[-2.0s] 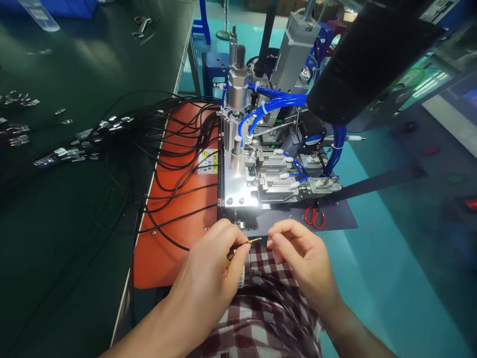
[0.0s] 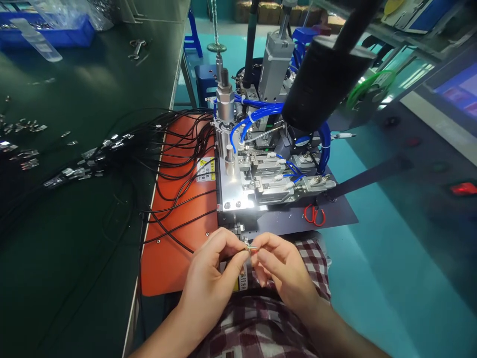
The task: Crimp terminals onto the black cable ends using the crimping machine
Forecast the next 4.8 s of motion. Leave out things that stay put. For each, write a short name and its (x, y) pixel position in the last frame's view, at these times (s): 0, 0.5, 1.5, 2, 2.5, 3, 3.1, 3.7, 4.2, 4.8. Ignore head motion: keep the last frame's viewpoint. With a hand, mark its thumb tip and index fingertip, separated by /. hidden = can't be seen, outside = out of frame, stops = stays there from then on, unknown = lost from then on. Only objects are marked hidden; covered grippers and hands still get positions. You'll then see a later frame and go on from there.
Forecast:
black cable with stripped end: (170, 236) (172, 232) (159, 241) (167, 235) (164, 234) (162, 234) (161, 234) (164, 232) (169, 235) (163, 238)
left hand: (246, 249)/(245, 258) (248, 253)/(253, 247) (251, 255)/(251, 258) (246, 241)/(250, 242) (245, 233)/(239, 239) (241, 234)/(235, 246) (242, 236)/(237, 246) (244, 243)/(241, 249) (248, 255)/(245, 261) (244, 241)/(242, 248)
right hand: (258, 251)/(254, 253) (248, 249)/(251, 255) (257, 250)/(255, 258) (244, 238)/(249, 248) (244, 239)/(243, 246) (238, 235)/(241, 237) (237, 235)/(242, 239) (242, 242)/(247, 249) (241, 247)/(247, 252) (245, 240)/(244, 245)

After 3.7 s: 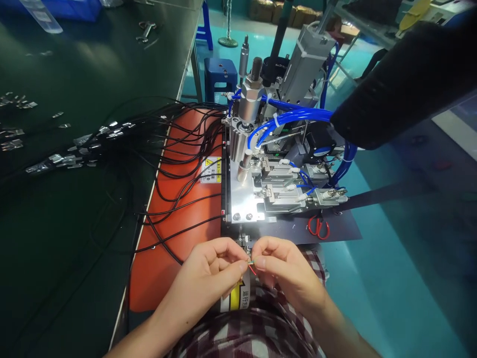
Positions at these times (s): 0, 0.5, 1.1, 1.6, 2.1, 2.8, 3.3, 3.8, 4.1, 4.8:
black cable with stripped end: (162, 242) (167, 247) (160, 250) (167, 245) (163, 253) (166, 254) stops
left hand: (255, 263)/(248, 267) (257, 276)/(252, 282) (253, 259)/(250, 265) (254, 261)/(255, 266) (247, 254)/(247, 250) (232, 246)/(247, 240) stops
right hand: (251, 261)/(256, 269) (251, 267)/(256, 272) (253, 257)/(252, 263) (256, 256)/(261, 267) (256, 247)/(260, 257) (252, 235)/(256, 244) (255, 237)/(256, 244) stops

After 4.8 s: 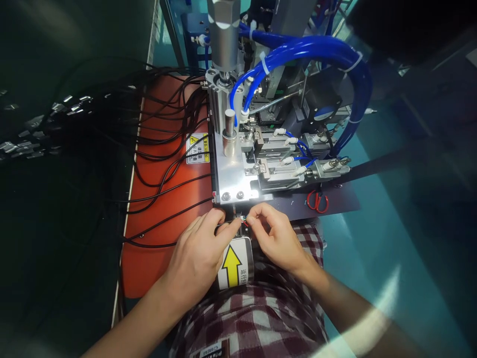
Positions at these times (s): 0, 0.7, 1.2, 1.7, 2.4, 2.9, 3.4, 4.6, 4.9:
right hand: (250, 218)/(250, 226) (247, 216)/(250, 226) (248, 216)/(251, 226) (249, 215)/(251, 226) (249, 215)/(252, 226) (250, 216)/(252, 225) (251, 215)/(250, 220) (245, 217)/(243, 218) (244, 216)/(245, 224)

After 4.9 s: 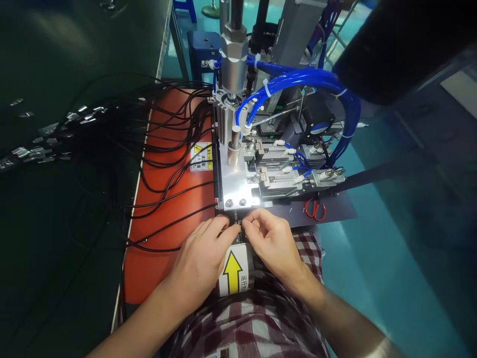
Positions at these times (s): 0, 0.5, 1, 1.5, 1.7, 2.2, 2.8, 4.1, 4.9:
black cable with stripped end: (154, 250) (155, 250) (154, 249) (156, 249) (159, 248) (155, 248) (155, 247) (152, 248) (129, 255)
left hand: (228, 237)/(239, 231) (229, 238)/(240, 230) (231, 238)/(240, 230) (223, 242)/(239, 226) (224, 244)/(240, 228) (226, 240)/(241, 228) (226, 239)/(242, 227) (182, 281)/(178, 246) (177, 277)/(177, 242)
right hand: (246, 222)/(247, 230) (248, 220)/(250, 230) (250, 229)/(251, 235) (253, 220)/(251, 227) (248, 217)/(249, 227) (248, 216)/(249, 228) (249, 216)/(249, 229) (249, 225)/(248, 232) (288, 249)/(278, 252)

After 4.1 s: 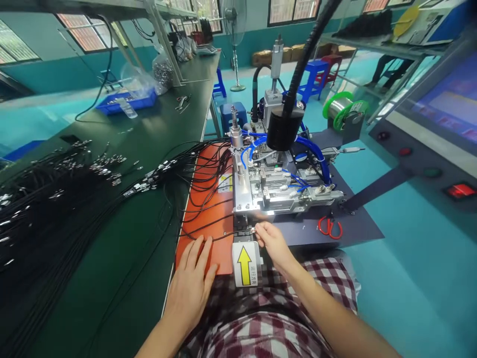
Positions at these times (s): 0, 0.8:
black cable with stripped end: (195, 239) (184, 240)
right hand: (255, 224)/(258, 234) (293, 252)/(289, 260)

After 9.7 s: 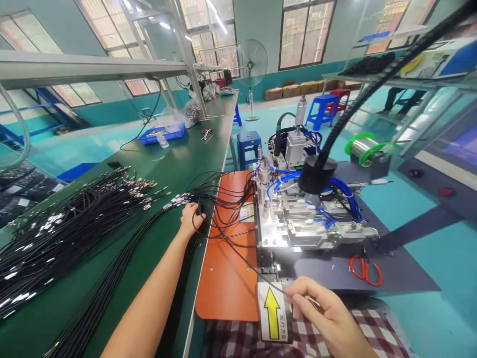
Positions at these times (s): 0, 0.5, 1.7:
black cable with stripped end: (224, 237) (228, 251) (233, 252)
right hand: (292, 291)/(287, 305) (309, 303)/(304, 316) (302, 290)/(298, 290)

